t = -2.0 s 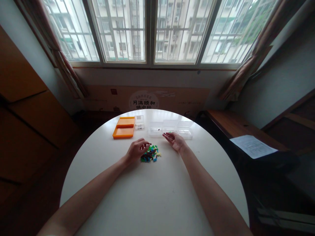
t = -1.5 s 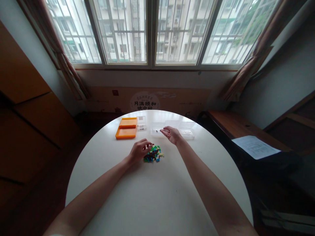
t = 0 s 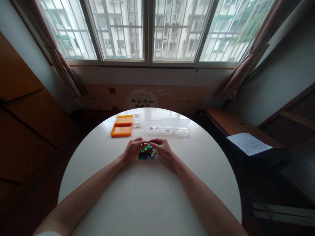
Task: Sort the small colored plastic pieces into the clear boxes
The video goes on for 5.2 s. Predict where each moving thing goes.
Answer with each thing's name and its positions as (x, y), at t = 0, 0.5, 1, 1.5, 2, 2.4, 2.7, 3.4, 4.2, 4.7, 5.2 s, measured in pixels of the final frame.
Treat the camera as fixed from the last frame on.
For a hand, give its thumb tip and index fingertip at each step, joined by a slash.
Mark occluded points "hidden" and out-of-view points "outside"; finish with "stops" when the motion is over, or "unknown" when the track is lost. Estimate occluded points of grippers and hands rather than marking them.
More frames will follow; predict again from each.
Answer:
left hand: (147, 145)/(149, 143) (147, 145)/(148, 144) (146, 143)/(147, 141) (146, 142)/(146, 142) (146, 143)/(147, 142) (146, 144)/(148, 142) (146, 144)/(148, 142) (147, 145)/(148, 143) (144, 145)/(140, 150) (144, 145)/(142, 147) (146, 142)/(146, 141)
right hand: (150, 144)/(149, 142) (150, 144)/(149, 143) (156, 144)/(150, 141) (158, 141)/(154, 135) (156, 141)/(153, 139) (151, 142)/(149, 141) (149, 144)/(148, 142) (150, 143)/(149, 143) (147, 143)/(145, 143) (146, 144)/(144, 144) (148, 142)/(147, 141)

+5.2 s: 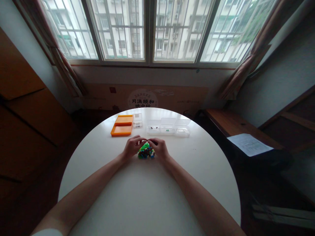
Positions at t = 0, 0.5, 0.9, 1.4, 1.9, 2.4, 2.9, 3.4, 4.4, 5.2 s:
small dark plastic piece: (146, 140) (145, 137) (147, 139) (147, 140) (147, 140) (147, 140) (147, 140) (147, 141) (158, 128) (157, 131)
right hand: (148, 141)/(146, 141) (150, 142)/(145, 139) (148, 141)/(147, 138) (149, 142)/(147, 141) (148, 142)/(147, 141) (149, 141)/(147, 143) (149, 141)/(147, 142) (148, 142)/(146, 142) (159, 128)/(158, 129) (157, 140)/(155, 141)

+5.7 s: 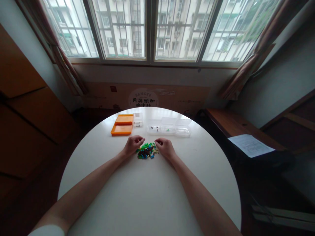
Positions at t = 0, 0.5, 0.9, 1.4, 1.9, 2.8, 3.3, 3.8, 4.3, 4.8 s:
left hand: (145, 140)/(144, 142) (145, 140)/(144, 142) (145, 140)/(144, 142) (145, 140)/(144, 142) (148, 141)/(149, 142) (151, 145)/(151, 145) stops

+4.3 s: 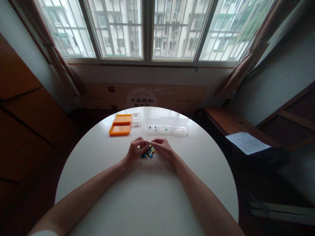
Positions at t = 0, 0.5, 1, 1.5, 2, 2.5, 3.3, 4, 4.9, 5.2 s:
small green plastic piece: (150, 143) (149, 143) (149, 143) (149, 142) (149, 142) (149, 142) (149, 142) (149, 142) (167, 131) (166, 132)
left hand: (149, 145)/(149, 144) (149, 144)/(149, 144) (149, 143)/(149, 144) (149, 143)/(149, 143) (149, 143)/(149, 143) (149, 143)/(149, 144) (149, 144)/(149, 144) (149, 144)/(149, 144) (136, 134)/(136, 135) (138, 136)/(138, 137)
right hand: (151, 144)/(150, 144) (151, 143)/(150, 144) (151, 143)/(150, 143) (151, 143)/(150, 143) (151, 143)/(150, 143) (151, 143)/(150, 143) (151, 143)/(150, 143) (151, 143)/(150, 143) (167, 132)/(168, 132) (167, 133)/(167, 132)

